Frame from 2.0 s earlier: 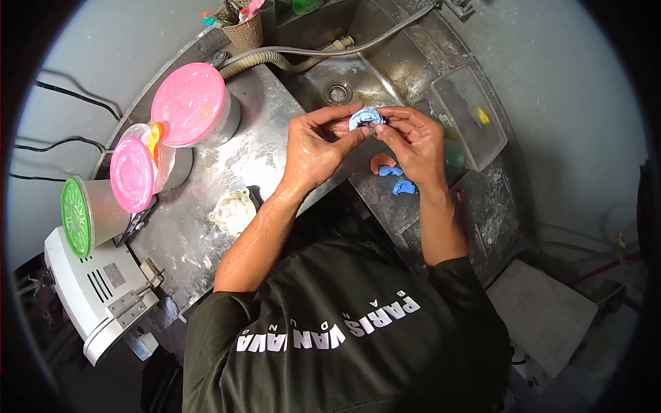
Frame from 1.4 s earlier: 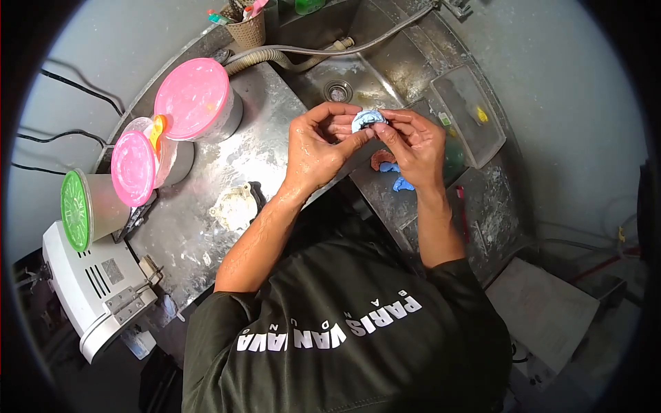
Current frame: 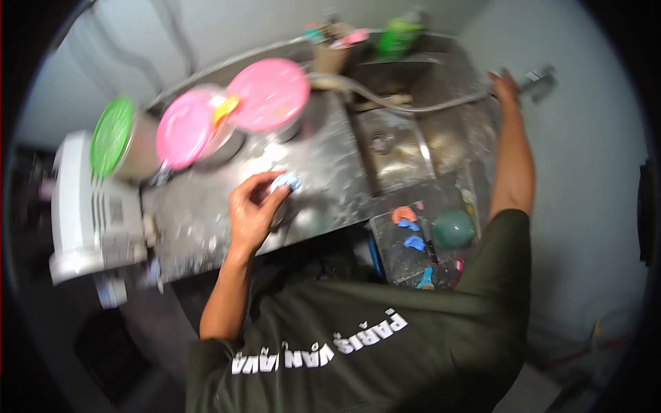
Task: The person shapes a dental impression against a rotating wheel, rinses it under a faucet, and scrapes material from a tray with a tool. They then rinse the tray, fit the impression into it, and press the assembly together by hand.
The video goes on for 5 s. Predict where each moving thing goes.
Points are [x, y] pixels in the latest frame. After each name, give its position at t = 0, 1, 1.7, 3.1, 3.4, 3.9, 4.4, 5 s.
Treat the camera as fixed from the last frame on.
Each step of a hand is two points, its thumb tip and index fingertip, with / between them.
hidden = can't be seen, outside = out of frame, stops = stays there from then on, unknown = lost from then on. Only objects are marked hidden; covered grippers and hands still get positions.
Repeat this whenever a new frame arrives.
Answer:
pale blue dental cast: [286, 182] [200, 220] [103, 295] [94, 280] [93, 275] stops
left hand: [286, 187]/[284, 175] [204, 225]/[201, 211] [93, 322]/[95, 317] [95, 287]/[93, 288] [96, 280]/[93, 280] [94, 277]/[94, 279] stops
right hand: [488, 72]/[504, 69] [213, 232]/[205, 216] [106, 298]/[103, 293] [97, 281]/[96, 280] [96, 278]/[95, 276] stops

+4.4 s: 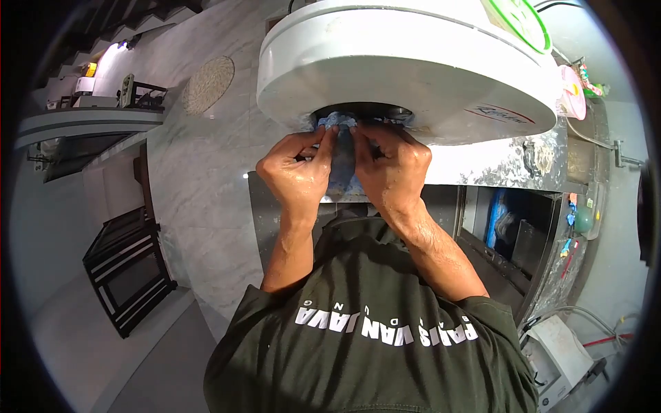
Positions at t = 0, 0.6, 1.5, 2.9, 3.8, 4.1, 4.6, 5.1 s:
pale blue dental cast: [339, 121] [339, 121] [340, 122] [344, 161] [344, 123] stops
left hand: [331, 128]/[318, 131] [329, 129]/[318, 131] [330, 128]/[318, 129] [335, 171]/[332, 154] [330, 135]/[323, 124] [325, 135]/[319, 129] [327, 129]/[321, 134] [323, 129]/[320, 135]
right hand: [361, 130]/[363, 127] [359, 134]/[361, 128] [362, 136]/[362, 136] [364, 173]/[361, 164] [349, 137]/[345, 133] [348, 142]/[342, 134] [350, 140]/[346, 132] [344, 137]/[344, 135]

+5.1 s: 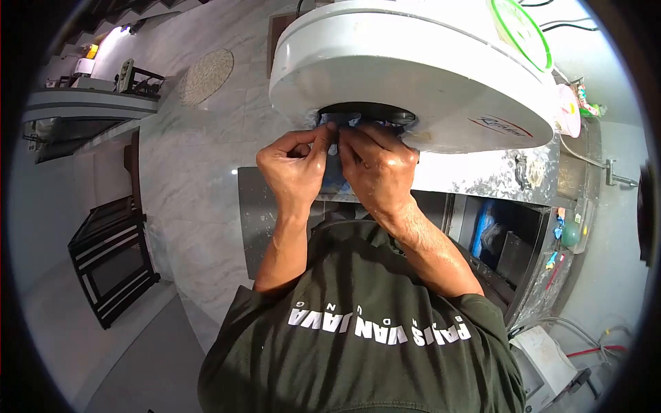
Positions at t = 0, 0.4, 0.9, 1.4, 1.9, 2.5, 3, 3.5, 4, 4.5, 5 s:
pale blue dental cast: [346, 121] [346, 119] [343, 140] [344, 167] [350, 164] [549, 208] [597, 188] [591, 181] [586, 174] [579, 171] [571, 169]
left hand: [325, 127]/[322, 133] [329, 125]/[323, 127] [315, 138]/[313, 150] [305, 54]/[320, 56] [293, 64]/[309, 62] [255, 185]/[262, 179] [417, 214]/[413, 223] [573, 190]/[568, 187] [591, 165]/[587, 166] [584, 164]/[581, 167] [588, 164]/[579, 158]
right hand: [346, 137]/[346, 135] [349, 137]/[345, 131] [346, 159]/[346, 154] [348, 179]/[353, 175] [355, 176]/[365, 173] [556, 213]/[554, 204] [600, 189]/[599, 184] [610, 179]/[611, 177] [590, 170]/[590, 170] [579, 164]/[577, 160] [575, 167]/[574, 162]

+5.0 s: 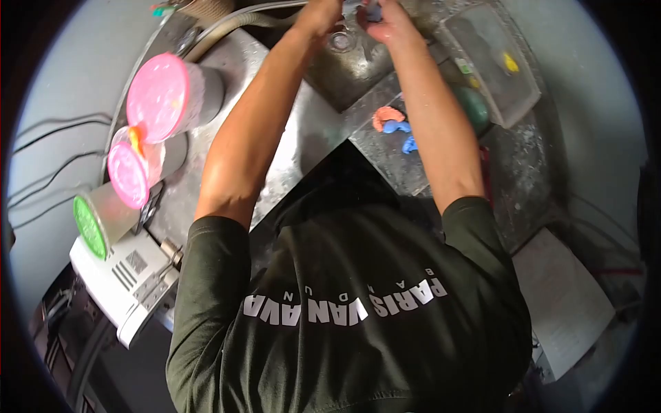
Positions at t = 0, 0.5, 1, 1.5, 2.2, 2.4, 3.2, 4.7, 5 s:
pale blue dental cast: [373, 11] [366, 26] hidden hidden hidden hidden [442, 116] hidden hidden
blue dental cast: [396, 126] [396, 126] [396, 126] [396, 126] [396, 126] [396, 126] [396, 126] [387, 90] [389, 96]
blue dental cast: [410, 146] [410, 146] [410, 146] [410, 146] [410, 146] [410, 146] [410, 146] [451, 199] [455, 202]
left hand: outside [282, 136]/[279, 130] [344, 21]/[348, 22] [355, 5]/[370, 7] [341, 44]/[346, 49] [337, 43]/[349, 44] [389, 103]/[374, 91] [386, 88]/[394, 86] [389, 91]/[400, 90]
right hand: [375, 0]/outside [367, 15]/[360, 12] [362, 5]/[364, 4] [360, 4]/[357, 3] outside unknown

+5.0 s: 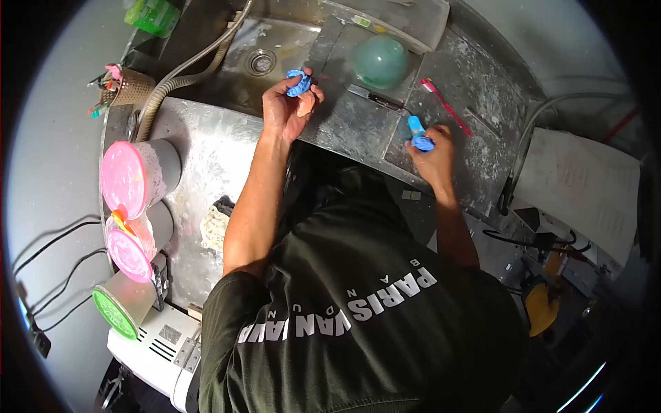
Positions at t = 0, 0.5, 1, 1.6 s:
pale blue dental cast: hidden [437, 106] [417, 82] [491, 88]
salmon pink dental cast: [306, 103] [303, 108] [301, 113] [281, 116]
blue dental cast: [299, 82] [298, 85] [295, 89] [282, 87]
blue dental cast: [423, 144] [433, 128] [412, 111] hidden
turquoise impression tray with yellow material: [416, 128] [414, 114] [393, 95] [471, 92]
left hand: [296, 78]/[307, 71] [288, 84]/[304, 70] [292, 86]/[297, 77] [278, 80]/[287, 77]
right hand: [413, 143]/[422, 136] [423, 111]/[415, 107] [406, 83]/[381, 85] [486, 97]/[473, 82]

